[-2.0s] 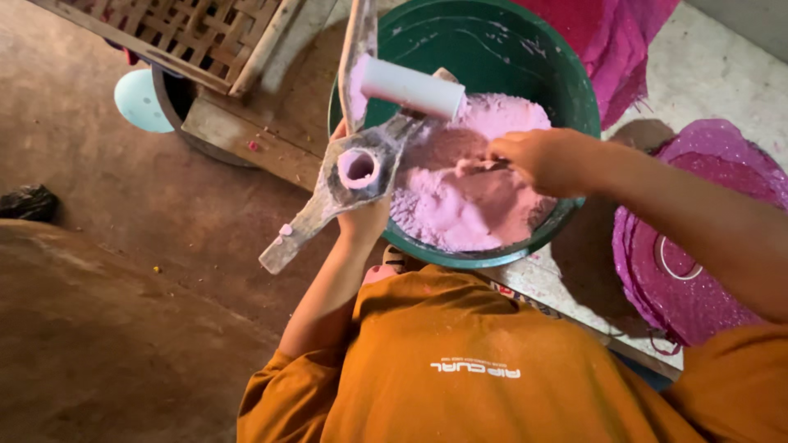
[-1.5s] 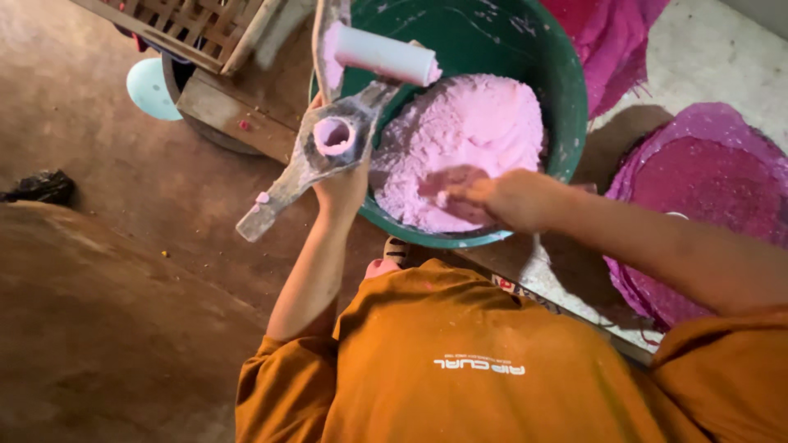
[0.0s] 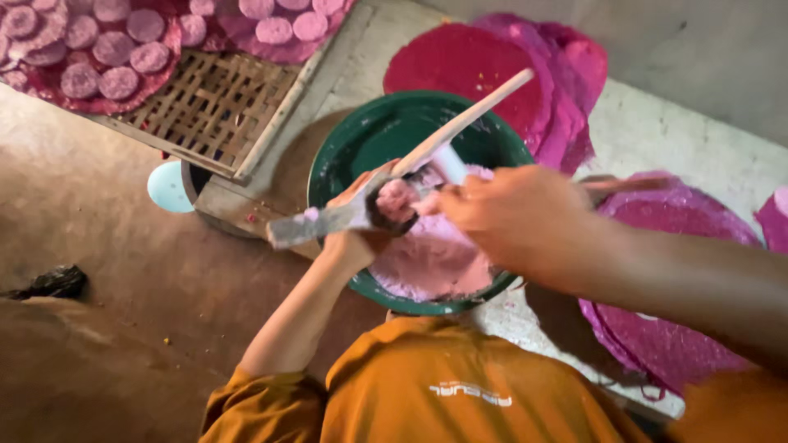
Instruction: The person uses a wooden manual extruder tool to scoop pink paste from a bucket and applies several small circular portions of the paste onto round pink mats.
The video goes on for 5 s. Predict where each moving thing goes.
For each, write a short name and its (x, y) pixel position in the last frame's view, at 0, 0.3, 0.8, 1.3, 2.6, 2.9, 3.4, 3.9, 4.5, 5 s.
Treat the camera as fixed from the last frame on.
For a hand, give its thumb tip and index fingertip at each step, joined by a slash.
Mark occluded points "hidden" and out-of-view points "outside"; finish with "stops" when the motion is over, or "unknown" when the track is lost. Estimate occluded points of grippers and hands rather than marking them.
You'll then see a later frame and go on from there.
wooden extruder with brass barrel: (394, 201) (361, 197) (341, 179) (358, 167) (744, 376) (767, 347) outside (770, 311) (747, 277) (737, 274)
wooden spatula: (441, 204) (472, 206) (465, 191) (440, 179) (435, 271) stops
white ring mold: (646, 280) (646, 280) (646, 280) (646, 280) (646, 280) (646, 280) (656, 276) (783, 249) stops
left hand: (408, 209)/(394, 169) (387, 208)/(376, 168) (381, 183)/(362, 148) (372, 162)/(352, 136) (716, 391)/(713, 368) (777, 363)/(771, 332) (653, 260)/(646, 246) (751, 226)/outside (672, 182)/(700, 186) (658, 183)/(683, 186)
right hand: (483, 231)/(454, 210) (514, 219)/(461, 188) (510, 212)/(470, 182) (461, 214)/(451, 192) outside outside outside outside/(770, 366) outside/(766, 334) outside/(782, 345)

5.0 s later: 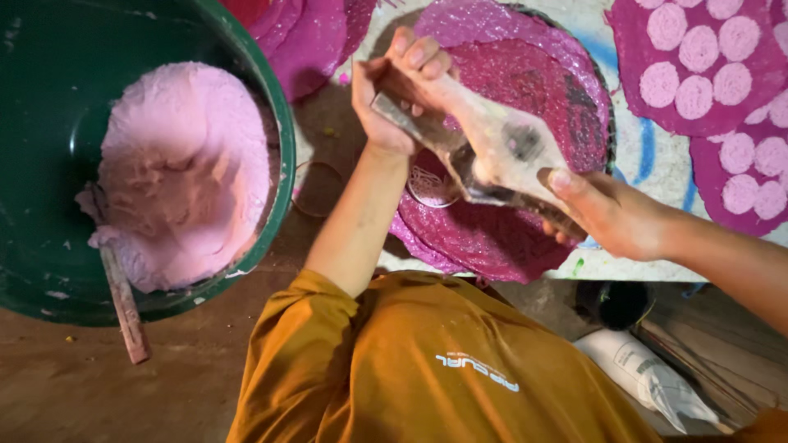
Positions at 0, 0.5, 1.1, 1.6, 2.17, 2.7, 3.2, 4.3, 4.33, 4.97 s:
wooden extruder with brass barrel: (483, 165) (453, 156) (462, 152) (522, 145) (537, 181) (485, 197) (512, 200) (516, 92) (514, 89) (689, 79)
left hand: (366, 58)/(397, 55) (331, 29)/(364, 36) (355, 29)/(385, 30) (411, 150)/(410, 92) (518, 224)/(501, 79) (514, 72)/(500, 67) (531, 68)/(521, 43) outside outside (532, 140)/(524, 76)
right hand: (552, 171)/(546, 222) (519, 174)/(512, 218) (529, 165)/(523, 214) (625, 201)/(541, 194) (541, 226)/(508, 283) (530, 222)/(477, 270) (551, 210)/(466, 228) (557, 109)/(559, 133) (554, 109)/(556, 132) (742, 118)/(628, 175)

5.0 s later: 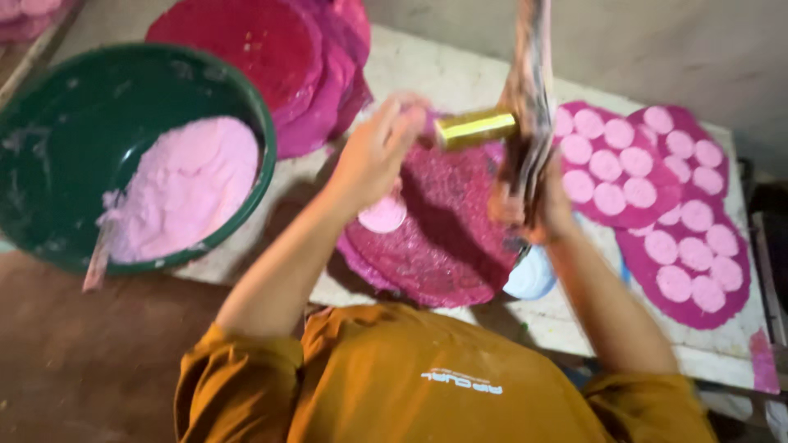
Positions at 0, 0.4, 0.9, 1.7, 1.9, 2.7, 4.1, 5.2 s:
wooden extruder with brass barrel: (527, 123) (496, 198) (497, 199) (535, 226) (541, 223) (446, 355) (218, 216) (70, 188)
small portion of pink paste: (383, 212) (383, 212) (383, 212) (383, 212) (383, 212) (383, 212) (383, 212) (347, 191)
left hand: (425, 124)/(427, 104) (493, 257)/(496, 208) (483, 267)/(468, 234) (448, 231)/(462, 229) (437, 233)/(439, 210) (449, 341)/(451, 334) (222, 251)/(235, 241) (132, 203)/(115, 169)
right hand: (560, 146)/(507, 186) (500, 226)/(477, 275) (501, 236)/(446, 237) (553, 256)/(480, 243) (554, 260)/(489, 283) (498, 359)/(487, 288) (333, 213)/(349, 155) (344, 206)/(346, 194)

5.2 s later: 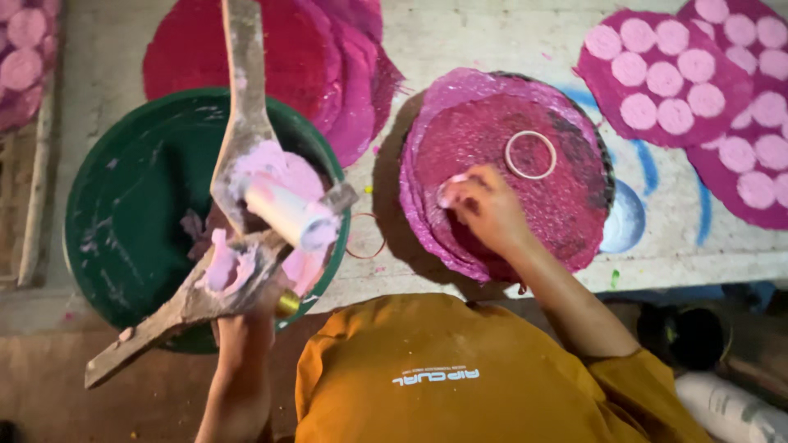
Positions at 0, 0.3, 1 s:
wooden extruder with brass barrel: (234, 271) (213, 249) (238, 248)
round dark pink mesh mat: (511, 185) (472, 206) (428, 234)
small portion of pink paste: (452, 191) (478, 179) (435, 200)
left hand: (282, 267)/(261, 243) (255, 249)/(238, 225) (256, 234)/(221, 208)
right hand: (450, 206)/(449, 194) (498, 166)/(487, 161) (491, 200)/(459, 173)

